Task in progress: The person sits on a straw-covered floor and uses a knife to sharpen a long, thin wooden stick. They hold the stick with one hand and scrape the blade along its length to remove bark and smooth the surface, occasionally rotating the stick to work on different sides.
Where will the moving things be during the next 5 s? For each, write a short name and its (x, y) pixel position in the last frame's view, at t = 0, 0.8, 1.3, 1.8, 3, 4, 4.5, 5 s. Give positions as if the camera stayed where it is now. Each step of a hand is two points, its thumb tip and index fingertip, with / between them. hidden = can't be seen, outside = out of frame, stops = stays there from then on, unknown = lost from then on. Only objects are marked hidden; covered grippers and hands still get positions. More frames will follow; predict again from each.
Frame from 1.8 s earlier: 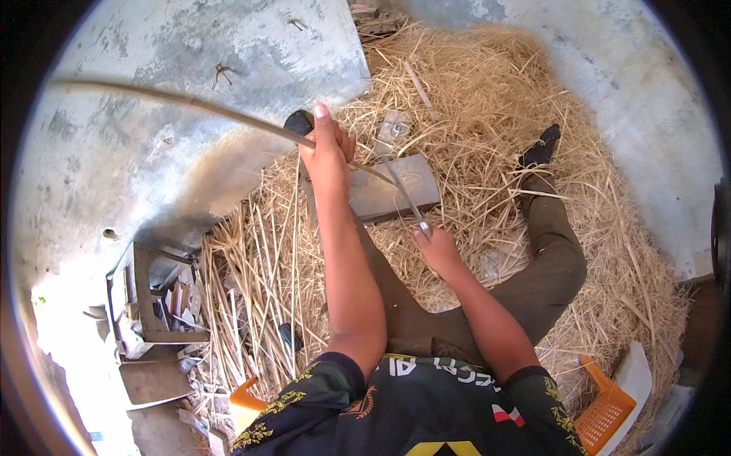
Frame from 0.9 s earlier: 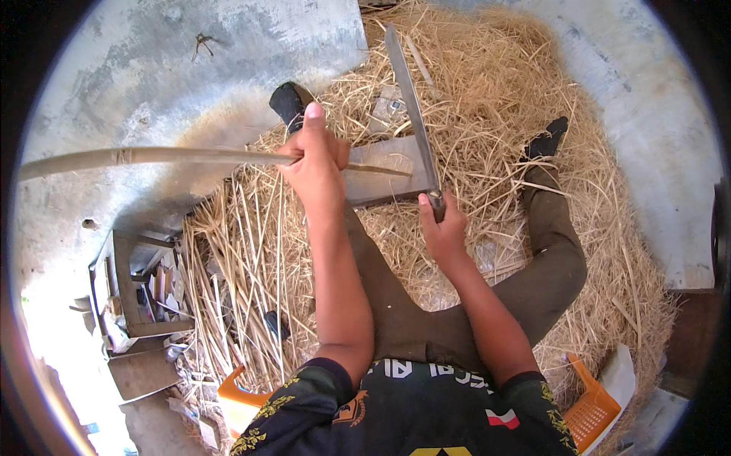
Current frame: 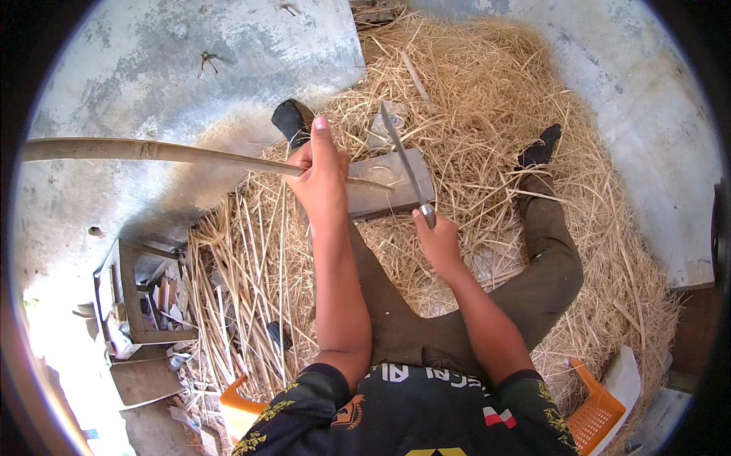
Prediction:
long thin bamboo stick: (257, 164) (245, 162) (256, 131) (274, 91) (288, 94) (297, 90) (313, 89) (286, 96)
machete with dark handle: (408, 169) (383, 152) (393, 189) (403, 200) (384, 150) (387, 160) (396, 148) (395, 151)
left hand: (319, 121)/(320, 171) (299, 124)/(300, 168) (320, 107)/(311, 154) (295, 70)/(305, 115) (334, 83)/(313, 114) (338, 75)/(323, 107) (350, 73)/(339, 108) (312, 77)/(322, 102)
right hand: (417, 214)/(424, 228) (403, 218)/(415, 225) (411, 228)/(422, 239) (415, 232)/(423, 244) (403, 210)/(413, 220) stops

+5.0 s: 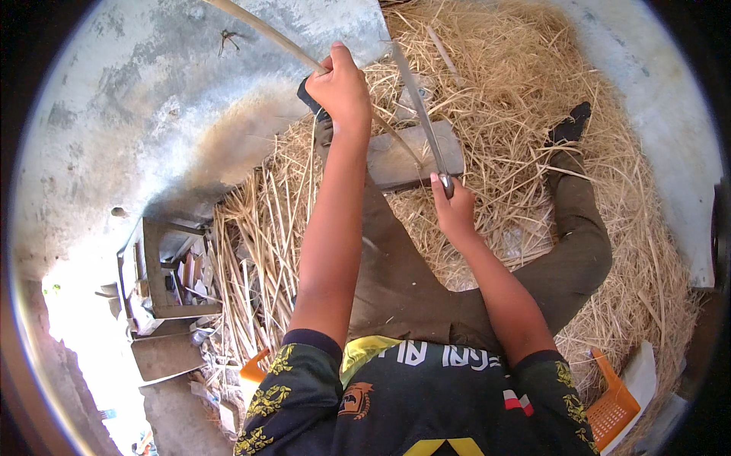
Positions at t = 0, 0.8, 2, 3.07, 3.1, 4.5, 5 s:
long thin bamboo stick: (311, 63) (312, 60) (248, 183) (413, 37) (419, 39) (504, 106) (504, 152)
machete with dark handle: (424, 121) (428, 171) (436, 186) (443, 185) (441, 184) (451, 133) (495, 81)
left hand: (336, 45)/(347, 68) (337, 44)/(345, 65) (350, 133)/(355, 161) (427, 244)/(424, 248) (426, 245)/(425, 250) (440, 226)/(441, 247) (453, 259)/(444, 294)
right hand: (432, 178)/(438, 194) (441, 204)/(452, 217) (441, 223)/(453, 233) (452, 217)/(460, 225) (451, 217)/(460, 225) (492, 212)/(501, 217) (535, 167)/(540, 176)

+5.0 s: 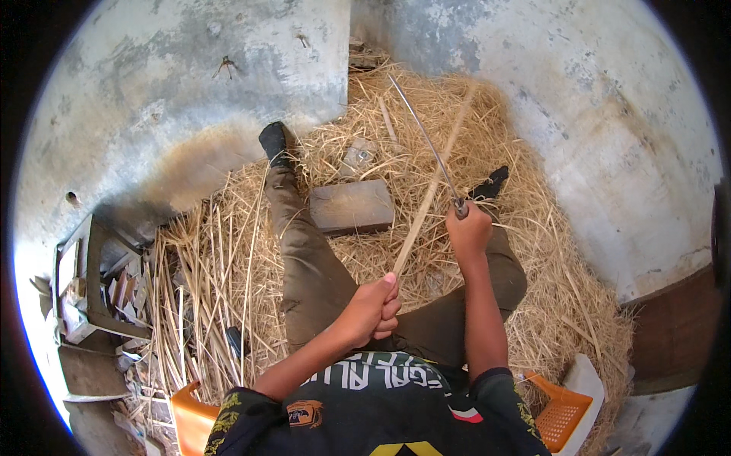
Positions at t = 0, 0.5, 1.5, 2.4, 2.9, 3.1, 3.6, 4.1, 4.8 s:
long thin bamboo stick: (432, 192) (441, 183) (443, 194) (447, 161) (454, 156) (460, 165) (464, 175) (456, 179) (432, 211)
machete with dark handle: (429, 146) (424, 155) (464, 142) (424, 150) (396, 182) (504, 166) (486, 141) (425, 181) (548, 150)
left hand: (391, 272)/(385, 301) (391, 281)/(386, 309) (388, 294)/(400, 314) (393, 274)/(386, 303) (391, 275)/(381, 303) (384, 277)/(372, 304) (375, 296)/(363, 321) (336, 335)/(323, 361) (301, 367)/(291, 389)
right hand: (455, 211)/(459, 218) (452, 218)/(459, 217) (425, 245)/(416, 233) (465, 218)/(472, 218) (469, 213)/(477, 213) (504, 192)/(510, 195) (512, 198)/(519, 200) (496, 202)/(504, 202) (547, 191)/(550, 196)

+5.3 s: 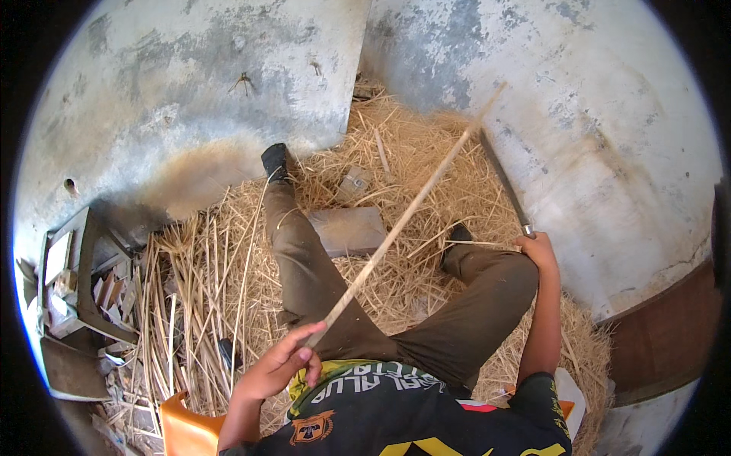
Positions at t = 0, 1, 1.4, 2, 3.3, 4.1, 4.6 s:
long thin bamboo stick: (405, 217) (328, 204) (330, 106) (339, 114) (323, 92) (333, 94) (318, 95)
machete with dark handle: (507, 188) (424, 188) (417, 190) (427, 209) (377, 162) (344, 200) (348, 211)
left hand: (309, 354)/(322, 325) (128, 272)/(256, 266) (326, 49)/(310, 48) (312, 77)/(315, 83) (317, 84)/(324, 115) (328, 81)/(332, 111) (319, 86)/(325, 116)
right hand: (517, 240)/(523, 247) (450, 204)/(452, 203) (452, 213)/(456, 214) (464, 234)/(470, 237) (367, 229)/(367, 238) (357, 245)/(361, 252) (357, 256)/(362, 264)

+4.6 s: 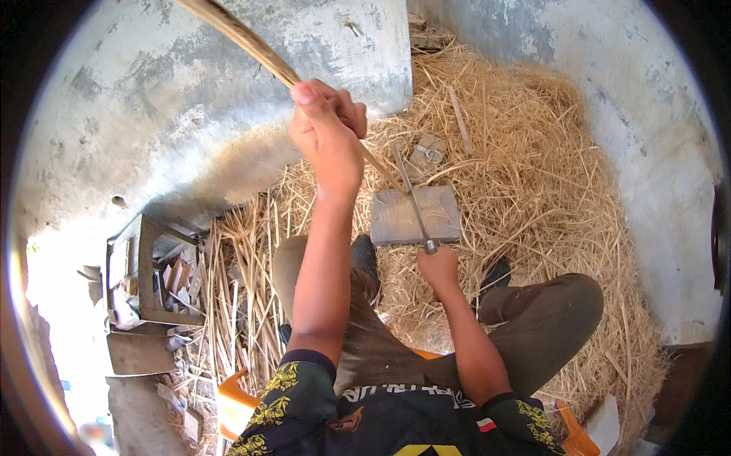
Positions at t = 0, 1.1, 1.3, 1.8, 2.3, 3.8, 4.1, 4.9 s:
long thin bamboo stick: (308, 96) (328, 121) (322, 116) (324, 91) (345, 83) (354, 84) (325, 98) (322, 94)
machete with dark handle: (413, 199) (433, 154) (428, 184) (404, 206) (410, 204) (429, 227) stops
left hand: (295, 87)/(334, 117) (263, 122)/(334, 145) (270, 121)/(336, 146) (291, 93)/(342, 132) (344, 83)/(370, 114) (355, 86)/(383, 114) (311, 84)/(348, 108) (304, 78)/(337, 103)
right hand: (422, 255)/(428, 262) (430, 231)/(435, 241) (434, 237)/(440, 246) (415, 250)/(420, 260) (413, 250)/(419, 257) (431, 267)/(437, 272) (426, 273)/(430, 280) (425, 277)/(429, 283)

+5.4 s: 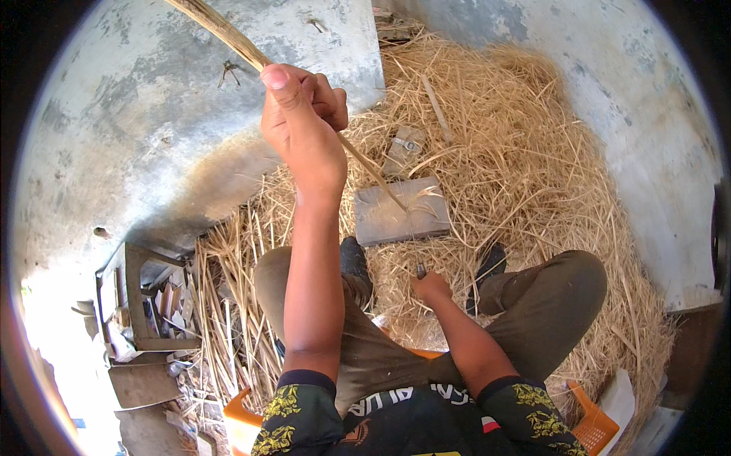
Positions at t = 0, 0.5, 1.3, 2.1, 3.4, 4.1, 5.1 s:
long thin bamboo stick: (291, 89) (319, 90) (321, 98) (334, 107) (326, 99) (327, 101) (314, 98)
left hand: (266, 70)/(309, 100) (293, 68)/(335, 102) (286, 67)/(329, 97) (295, 65)/(333, 99) (292, 63)/(331, 101) (307, 72)/(347, 106) (291, 84)/(335, 108)
right hand: (414, 280)/(428, 282) (410, 283)/(413, 284) (404, 279)/(406, 286) (414, 275)/(420, 279) (403, 279)/(411, 280) (410, 275)/(417, 278) (409, 269)/(414, 274)

